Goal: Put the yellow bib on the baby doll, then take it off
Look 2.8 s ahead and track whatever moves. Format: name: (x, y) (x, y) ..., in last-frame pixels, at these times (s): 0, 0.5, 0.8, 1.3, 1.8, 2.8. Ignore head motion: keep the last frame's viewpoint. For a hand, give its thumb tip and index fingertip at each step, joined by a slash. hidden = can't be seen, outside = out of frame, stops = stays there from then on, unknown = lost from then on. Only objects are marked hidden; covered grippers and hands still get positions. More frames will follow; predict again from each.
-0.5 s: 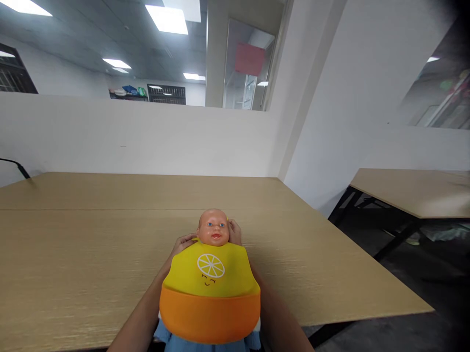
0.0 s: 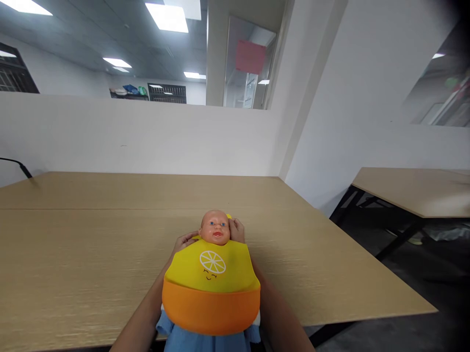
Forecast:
yellow bib with orange pocket: (212, 280) (212, 277) (212, 276) (212, 287) (230, 276) (287, 241)

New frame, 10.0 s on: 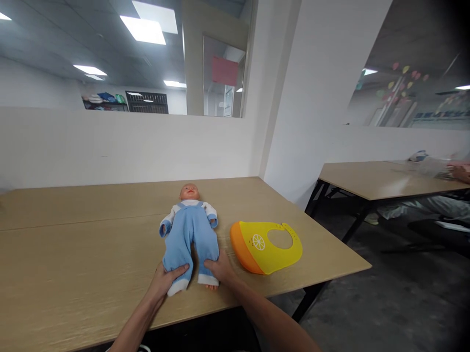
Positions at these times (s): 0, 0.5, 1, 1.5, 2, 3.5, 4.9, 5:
left hand: (189, 261)/(184, 255) (190, 261)/(185, 256) (189, 259)/(185, 251) (188, 259)/(186, 251) (192, 258)/(187, 250) (191, 260)/(188, 254) (191, 292)/(194, 278) (193, 288)/(198, 278)
right hand: (206, 262)/(206, 257) (207, 260)/(206, 255) (208, 259)/(204, 251) (208, 258)/(205, 251) (207, 257)/(204, 252) (202, 255)/(202, 247) (211, 289)/(204, 287) (211, 289)/(206, 288)

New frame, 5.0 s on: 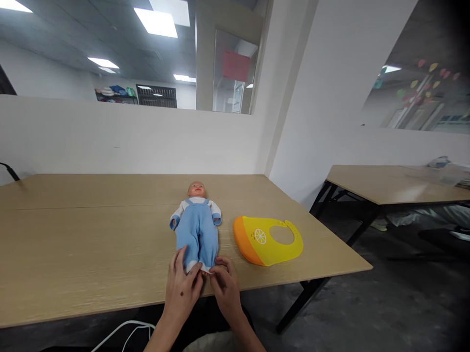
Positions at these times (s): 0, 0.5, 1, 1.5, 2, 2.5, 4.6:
left hand: (197, 272)/(202, 263) (196, 274)/(199, 269) (188, 276)/(196, 269) (172, 258)/(170, 257) (174, 228)/(176, 228) (193, 232)/(189, 228) (178, 225)/(176, 230)
right hand: (214, 274)/(209, 273) (215, 274)/(210, 272) (216, 277)/(211, 276) (221, 263)/(221, 258) (222, 209)/(221, 211) unknown

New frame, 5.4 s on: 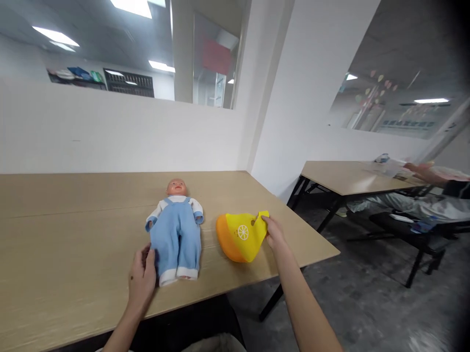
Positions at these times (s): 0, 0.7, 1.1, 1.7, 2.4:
yellow bib with orange pocket: (242, 236) (202, 244) (182, 209) (178, 210) (177, 214)
left hand: (153, 249)/(153, 242) (164, 221)/(167, 221) (163, 193)/(165, 193) (168, 189)/(168, 191) unknown
right hand: (260, 216)/(260, 215) (200, 162)/(199, 160) (201, 165)/(200, 163) (195, 180)/(193, 180) (191, 189)/(191, 188)

